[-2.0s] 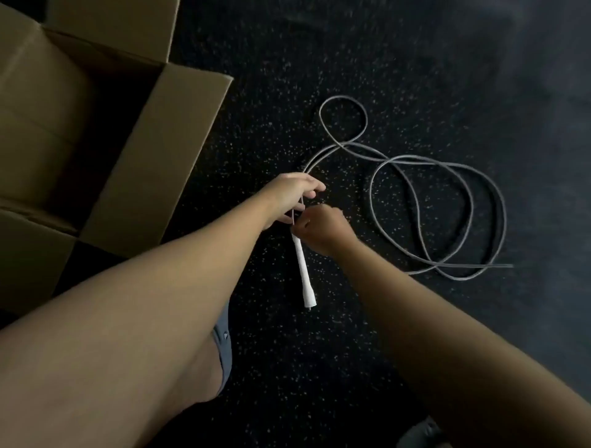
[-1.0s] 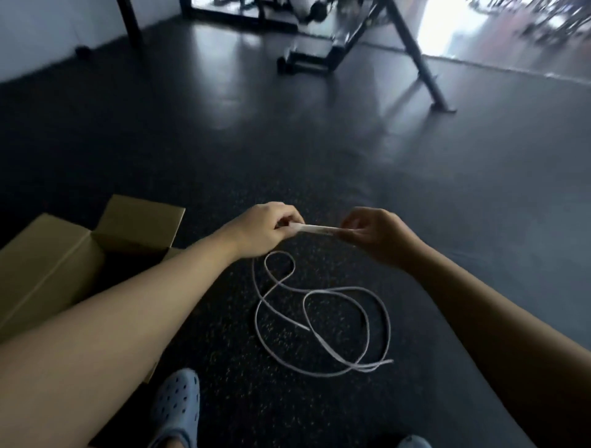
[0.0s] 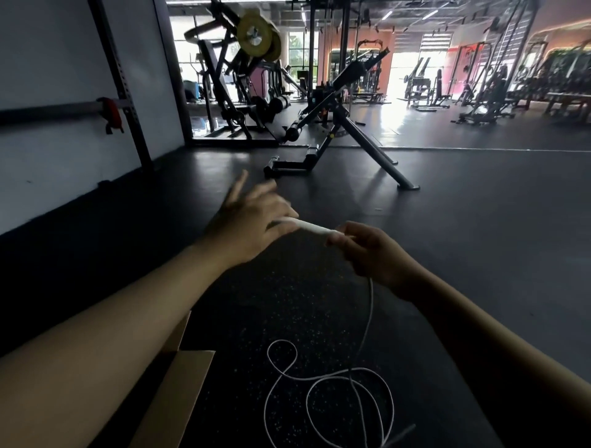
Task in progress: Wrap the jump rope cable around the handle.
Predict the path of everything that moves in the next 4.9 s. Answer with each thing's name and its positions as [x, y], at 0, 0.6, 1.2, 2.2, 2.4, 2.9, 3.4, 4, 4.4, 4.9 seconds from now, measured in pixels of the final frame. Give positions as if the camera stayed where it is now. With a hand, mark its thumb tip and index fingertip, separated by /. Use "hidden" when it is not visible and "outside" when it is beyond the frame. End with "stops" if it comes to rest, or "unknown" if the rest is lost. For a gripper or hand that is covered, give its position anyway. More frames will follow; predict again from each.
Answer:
jump rope with white handle and grey cable: [309, 227] [293, 194] [301, 207] [304, 172] [304, 159] [309, 166] [331, 188] [316, 126] [307, 156] [300, 182]
left hand: [297, 225]/[298, 205] [295, 183]/[301, 177] [307, 178]/[307, 139] [276, 116]/[297, 132] [266, 124]/[283, 134] [292, 115]/[287, 105] [356, 151]/[345, 189] [279, 96]/[303, 111] [285, 146]/[290, 144] [328, 183]/[334, 106]
right hand: [331, 233]/[329, 247] [334, 213]/[310, 222] [324, 203]/[315, 205] [363, 172]/[337, 194] [345, 176]/[326, 203] [346, 163]/[350, 192] [356, 159]/[354, 194] [338, 159]/[322, 176] [348, 154]/[348, 169] [335, 156]/[338, 157]

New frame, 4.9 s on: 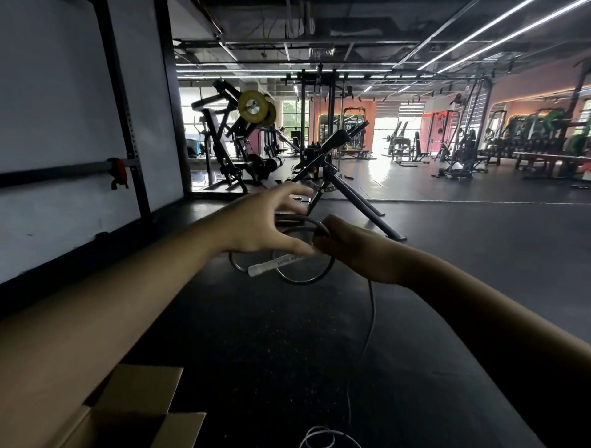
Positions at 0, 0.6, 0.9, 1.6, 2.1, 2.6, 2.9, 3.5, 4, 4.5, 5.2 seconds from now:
jump rope with white handle and grey cable: [291, 256] [291, 257] [301, 213] [299, 242] [300, 262] [299, 171] [309, 178] [295, 222] [296, 258] [295, 239] [310, 204]
left hand: [312, 259]/[315, 199] [320, 220]/[317, 234] [277, 168]/[292, 185] [297, 234]/[286, 196] [339, 207]/[309, 254] [278, 126]/[280, 170] [284, 144]/[310, 173] [267, 198]/[244, 184] [335, 243]/[340, 182] [313, 198]/[308, 202] [294, 174]/[265, 161]
right hand: [317, 237]/[319, 236] [339, 207]/[333, 234] [334, 218]/[319, 230] [315, 220]/[323, 244] [308, 236]/[312, 227] [354, 188]/[324, 204] [323, 184]/[298, 201] [310, 203]/[313, 221] [307, 210]/[315, 208] [356, 196]/[349, 227] [334, 181]/[332, 216]

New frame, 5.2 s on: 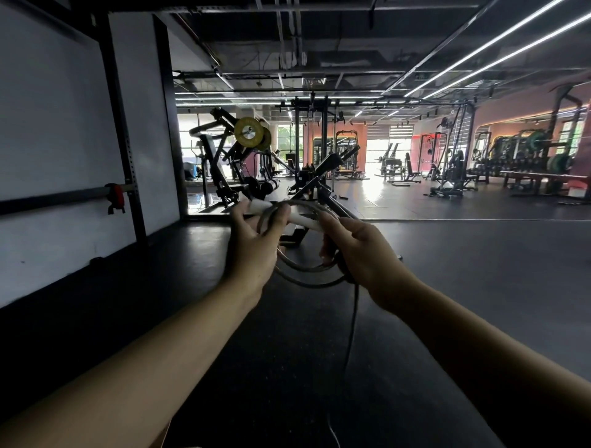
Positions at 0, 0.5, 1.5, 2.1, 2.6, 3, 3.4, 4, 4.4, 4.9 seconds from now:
jump rope with white handle and grey cable: [303, 236] [315, 276] [302, 206] [284, 281] [307, 263] [294, 206] [294, 224] [311, 281] [305, 253] [297, 197]
left hand: [288, 209]/[261, 196] [348, 212]/[331, 266] [276, 184]/[296, 210] [319, 288]/[329, 243] [325, 242]/[323, 236] [281, 176]/[288, 198] [264, 196]/[256, 215] [350, 215]/[326, 270] [314, 182]/[288, 226] [272, 172]/[291, 192]
right hand: [324, 216]/[323, 247] [315, 244]/[324, 246] [315, 215]/[307, 233] [305, 252]/[306, 244] [358, 184]/[348, 232] [337, 205]/[308, 230] [324, 206]/[318, 229] [311, 243]/[315, 252] [362, 201]/[345, 223] [326, 212]/[314, 231]

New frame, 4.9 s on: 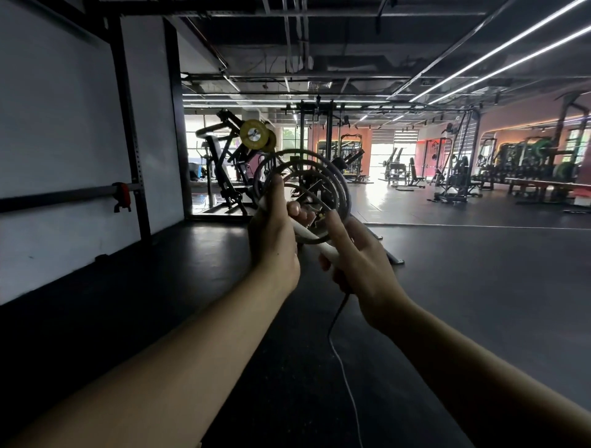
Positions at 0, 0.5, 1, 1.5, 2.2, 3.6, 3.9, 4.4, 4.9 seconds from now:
jump rope with white handle and grey cable: [303, 201] [305, 249] [303, 278] [314, 213] [313, 216] [297, 180] [290, 193] [299, 272] [299, 284]
left hand: [280, 177]/[297, 196] [292, 227]/[279, 208] [341, 277]/[349, 242] [310, 174]/[299, 186] [269, 185]/[252, 197] [268, 154]/[287, 181] [281, 186]/[294, 202] [312, 265]/[316, 189] [326, 267]/[327, 247]
right hand: [330, 216]/[318, 233] [327, 242]/[342, 253] [315, 237]/[320, 213] [372, 175]/[361, 225] [337, 180]/[337, 210] [315, 199]/[286, 217] [307, 210]/[303, 217] [317, 250]/[323, 246] [319, 217]/[321, 213]

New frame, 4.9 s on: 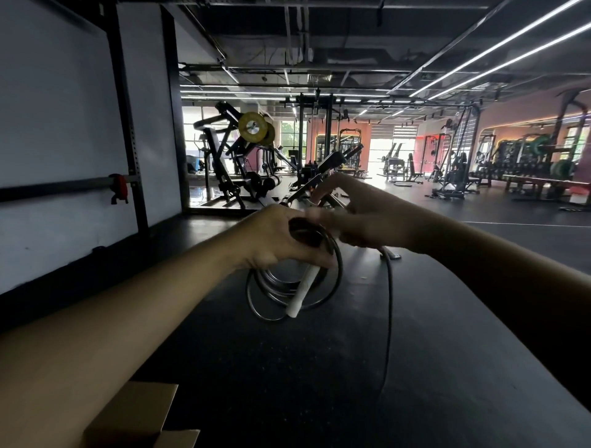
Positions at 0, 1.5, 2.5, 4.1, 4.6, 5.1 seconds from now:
jump rope with white handle and grey cable: [298, 273] [314, 252] [300, 172] [293, 177] [291, 190] [318, 233]
left hand: [325, 257]/[325, 238] [332, 237]/[328, 234] [276, 154]/[292, 176] [287, 138]/[276, 139] [269, 156]/[232, 159] [338, 219]/[328, 210]
right hand: [318, 207]/[320, 204] [304, 199]/[321, 221] [318, 179]/[299, 208] unknown

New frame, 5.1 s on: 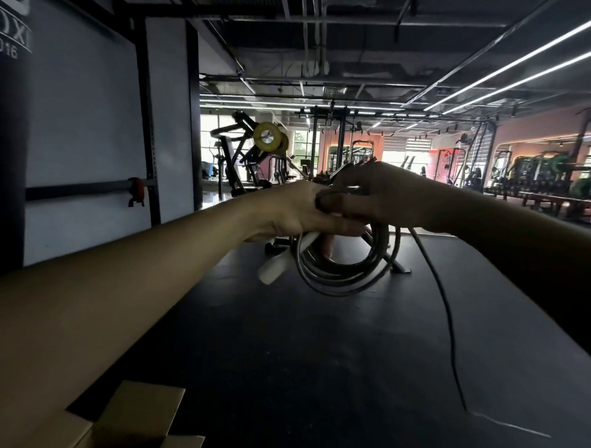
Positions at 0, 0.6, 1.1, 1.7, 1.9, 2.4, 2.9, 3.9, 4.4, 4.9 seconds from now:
jump rope with white handle and grey cable: [338, 248] [339, 180] [315, 183] [314, 230] [316, 241] [335, 208] [327, 173] [334, 217] [326, 157] [321, 167]
left hand: [358, 235]/[348, 225] [326, 151]/[323, 176] [315, 180]/[321, 201] [339, 236]/[351, 180] [342, 236]/[349, 202] [346, 184]/[347, 177] [328, 142]/[313, 148] [358, 203]/[336, 207] [316, 146]/[315, 165] [311, 162]/[323, 184]
right hand: [322, 198]/[332, 209] [405, 163]/[340, 198] [334, 199]/[329, 217] [328, 207]/[331, 203] [324, 204]/[335, 194] [370, 102]/[355, 130] [355, 143]/[336, 178] [370, 136]/[357, 177] [376, 152]/[330, 171] [331, 186]/[324, 200]

